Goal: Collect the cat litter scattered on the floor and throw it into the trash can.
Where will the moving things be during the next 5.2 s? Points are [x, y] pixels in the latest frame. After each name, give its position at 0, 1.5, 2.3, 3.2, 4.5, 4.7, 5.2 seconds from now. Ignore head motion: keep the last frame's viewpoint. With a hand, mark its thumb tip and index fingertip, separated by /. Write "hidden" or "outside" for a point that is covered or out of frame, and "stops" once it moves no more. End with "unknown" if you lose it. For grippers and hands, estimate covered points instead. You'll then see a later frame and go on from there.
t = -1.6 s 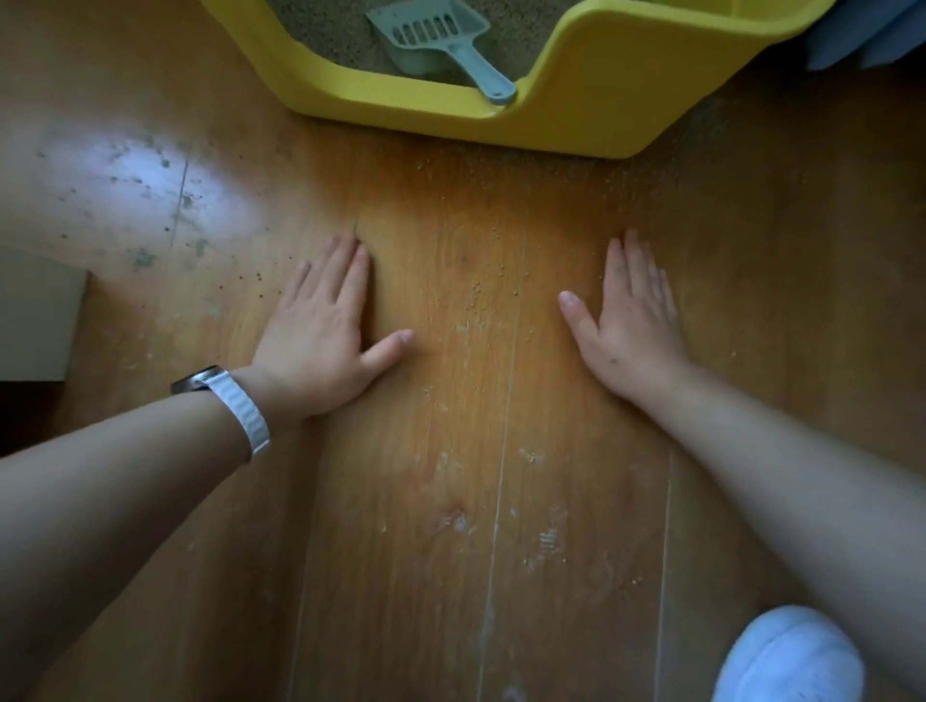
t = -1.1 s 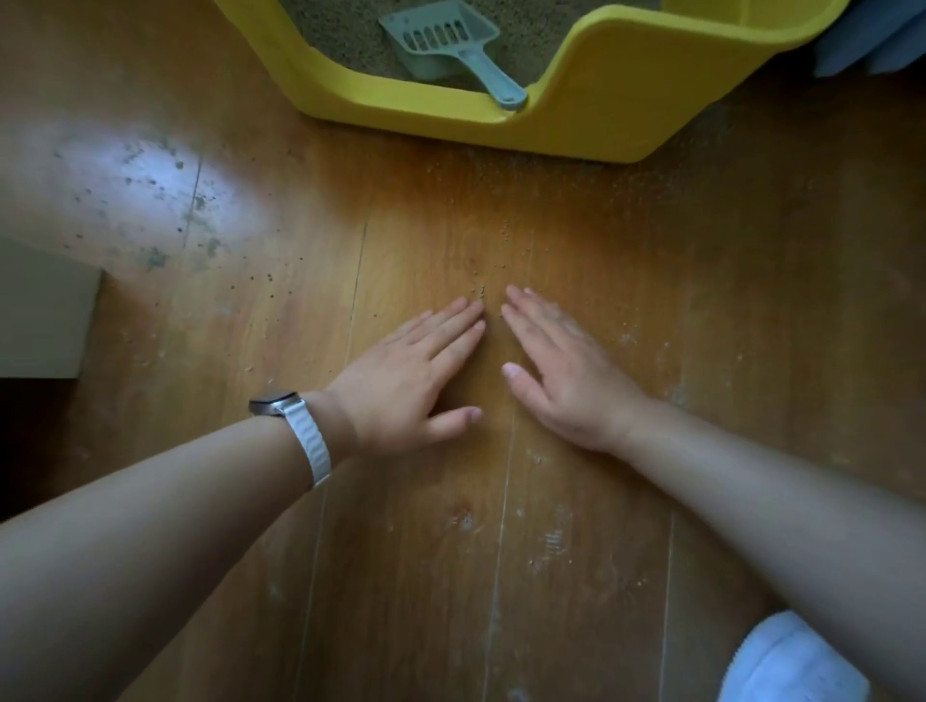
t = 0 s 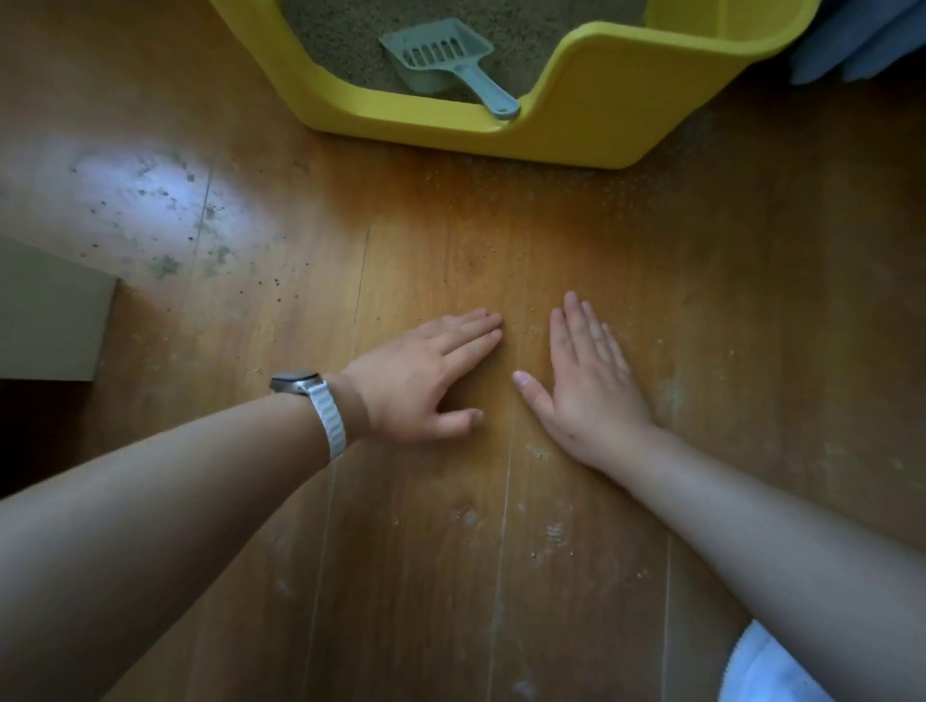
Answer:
left hand: [484, 409]/[498, 317] [474, 403]/[480, 305] [479, 376]/[510, 279] [495, 396]/[473, 312] [477, 399]/[483, 327] [462, 347]/[449, 297] [375, 295]/[423, 290]
right hand: [517, 369]/[558, 302] [478, 368]/[480, 302] [517, 378]/[543, 315] [490, 362]/[511, 295] [482, 385]/[493, 319] [520, 363]/[523, 321] [474, 345]/[491, 306]

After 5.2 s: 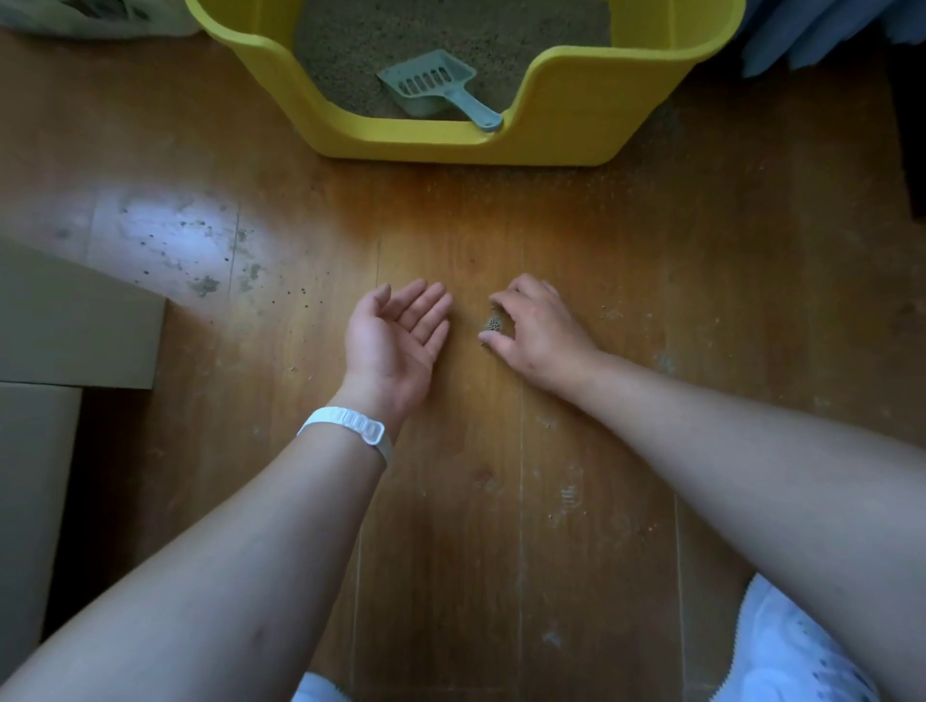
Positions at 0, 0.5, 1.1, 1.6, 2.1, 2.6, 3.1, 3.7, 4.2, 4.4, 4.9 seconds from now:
left hand: [391, 292]/[431, 285] [407, 292]/[447, 289] [411, 287]/[449, 286] [413, 305]/[455, 305] [395, 310]/[440, 302] [390, 306]/[435, 300] [405, 312]/[448, 307] [419, 297]/[473, 300] [424, 292]/[477, 295] [426, 285]/[476, 287] [386, 293]/[434, 287]
right hand: [480, 331]/[493, 296] [496, 323]/[497, 315] [493, 295]/[491, 296] [453, 325]/[453, 331] [503, 309]/[509, 300] [500, 314]/[507, 314] [494, 301]/[497, 309] [444, 343]/[455, 358] [449, 337]/[466, 354] [468, 323]/[473, 339] [514, 318]/[520, 313]

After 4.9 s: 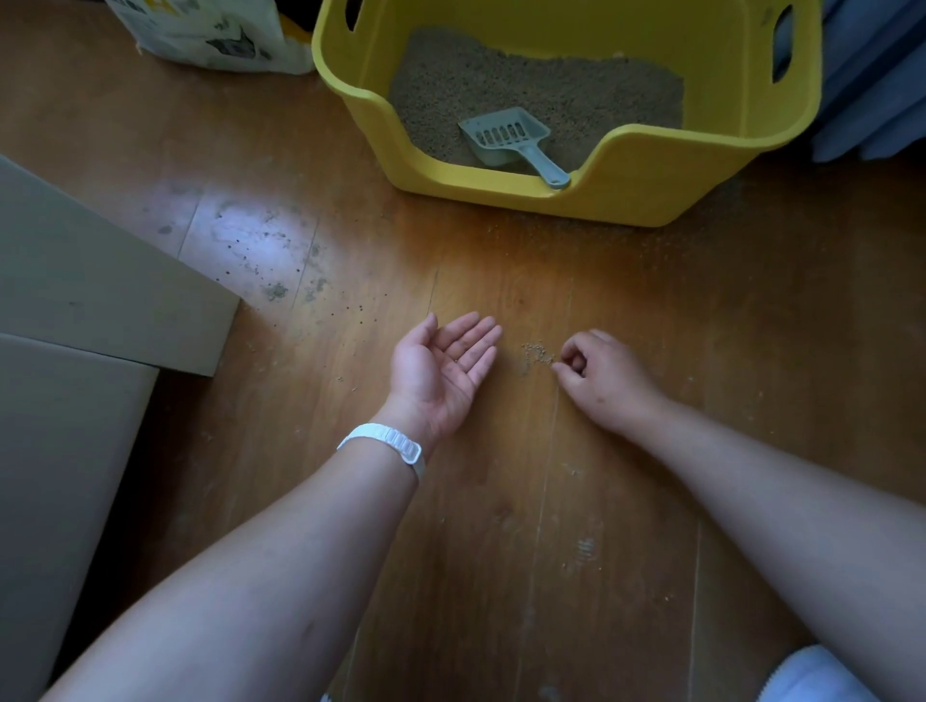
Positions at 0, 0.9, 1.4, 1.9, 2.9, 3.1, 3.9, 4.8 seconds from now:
small gray cat litter granules: [534, 355] [522, 354] [460, 352] [445, 352] [467, 351] [476, 359] [447, 368] [471, 372]
left hand: [439, 321]/[483, 322] [434, 306]/[492, 316] [431, 292]/[504, 309] [404, 315]/[462, 323] [434, 317]/[486, 324] [442, 318]/[498, 335] [401, 322]/[474, 337] [432, 323]/[497, 341]
right hand: [555, 362]/[561, 357] [528, 343]/[528, 350] [472, 339]/[467, 339] [553, 359]/[556, 356] [534, 345]/[537, 353] [493, 359]/[496, 365] [558, 360]/[564, 359] [538, 343]/[542, 350]

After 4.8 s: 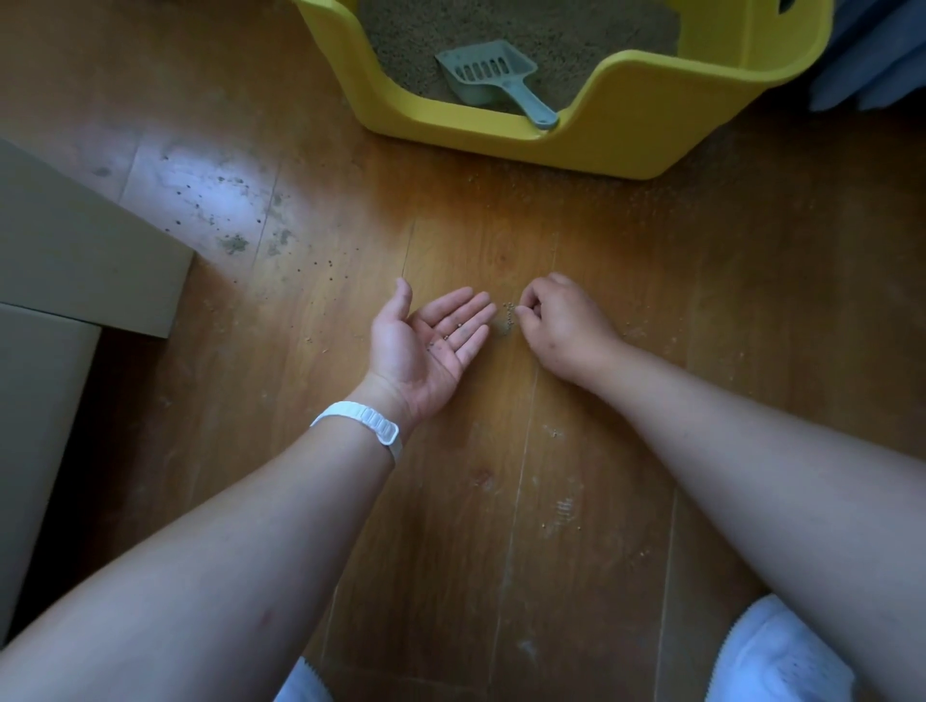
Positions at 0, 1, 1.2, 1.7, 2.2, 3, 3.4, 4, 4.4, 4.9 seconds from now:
small gray cat litter granules: [450, 331] [438, 311] [437, 306] [443, 308] [438, 326] [445, 320] [442, 322] [428, 330] stops
left hand: [407, 279]/[477, 299] [393, 264]/[466, 274] [397, 257]/[470, 266] [405, 258]/[478, 268] [415, 271]/[484, 281] [415, 277]/[480, 282] [410, 279]/[474, 283] [397, 287]/[459, 290] [403, 289]/[465, 295] [402, 290]/[466, 295]
right hand: [520, 302]/[524, 310] [520, 312]/[526, 309] [516, 306]/[521, 303] [516, 297]/[517, 301] [452, 314]/[456, 316] [524, 302]/[526, 303] [518, 300]/[520, 305] [524, 302]/[526, 299] [504, 301]/[509, 300] [505, 296]/[508, 301]

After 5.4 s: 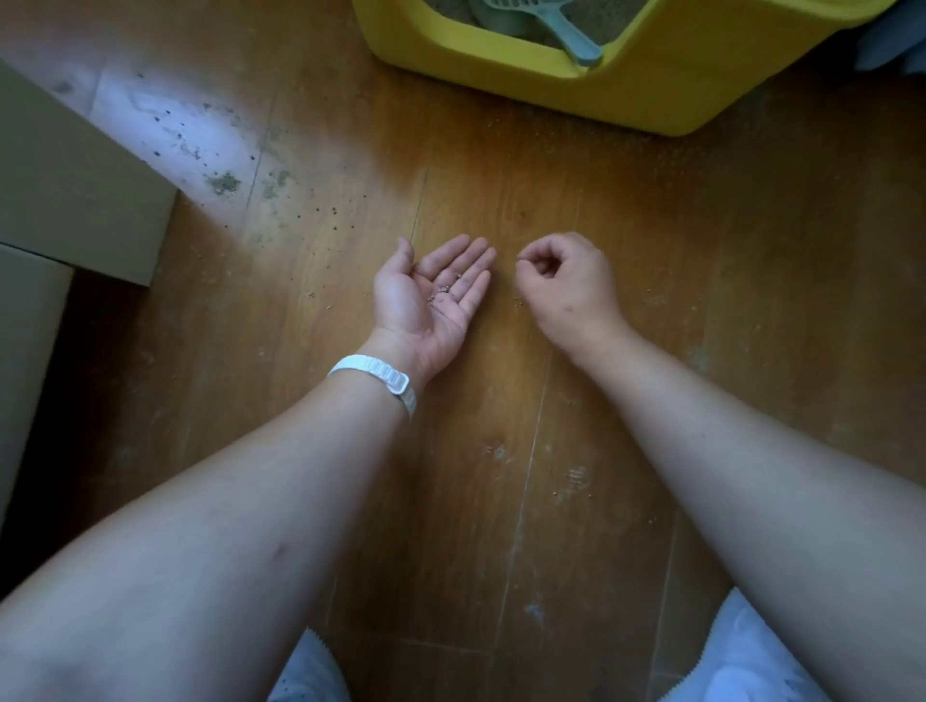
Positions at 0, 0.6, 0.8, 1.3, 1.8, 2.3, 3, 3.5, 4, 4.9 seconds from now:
small gray cat litter granules: [443, 288] [437, 281] [438, 281] [455, 283] [449, 283] [449, 285] [450, 284] [450, 286] [451, 288] [458, 309]
left hand: [411, 242]/[480, 245] [404, 235]/[472, 237] [404, 234]/[472, 237] [422, 235]/[489, 240] [418, 236]/[485, 241] [418, 240]/[484, 244] [419, 236]/[486, 242] [417, 238]/[485, 245] [421, 239]/[487, 246] [428, 257]/[495, 264]
right hand: [521, 263]/[516, 258] [523, 250]/[524, 250] [522, 251]/[521, 255] [517, 283]/[516, 277] [528, 267]/[534, 257] [533, 257]/[532, 259] [522, 294]/[532, 281] [521, 283]/[524, 272] [530, 279]/[532, 286] [501, 277]/[498, 278]

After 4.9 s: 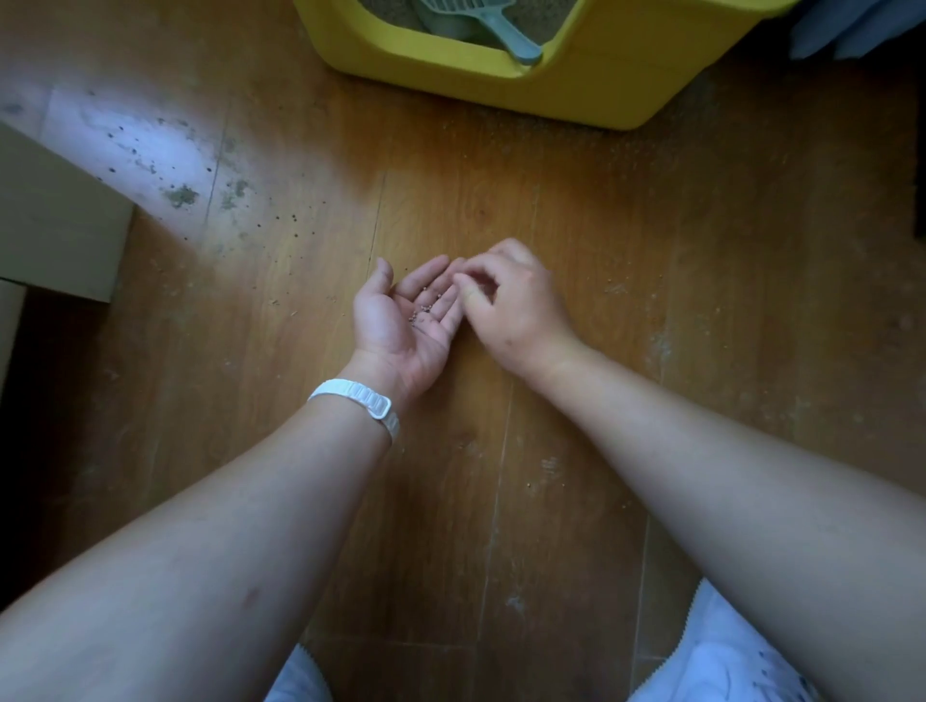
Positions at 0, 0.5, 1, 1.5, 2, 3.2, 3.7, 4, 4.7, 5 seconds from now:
small gray cat litter granules: [422, 310] [411, 299] [417, 297] [418, 310] [403, 297] [429, 309] [416, 298] [422, 296] [435, 310] [433, 303]
left hand: [389, 260]/[456, 263] [373, 256]/[443, 256] [380, 251]/[449, 254] [390, 250]/[464, 257] [367, 250]/[437, 251] [402, 249]/[475, 255] [379, 250]/[449, 254] [385, 247]/[454, 253] [409, 254]/[478, 262] [398, 252]/[468, 259]
right hand: [461, 275]/[460, 276] [495, 272]/[498, 272] [499, 263]/[500, 266] [428, 308]/[426, 310] [480, 260]/[486, 244] [440, 301]/[439, 305] [507, 264]/[512, 249] [496, 257]/[499, 255] [450, 300]/[448, 304] [497, 273]/[493, 276]

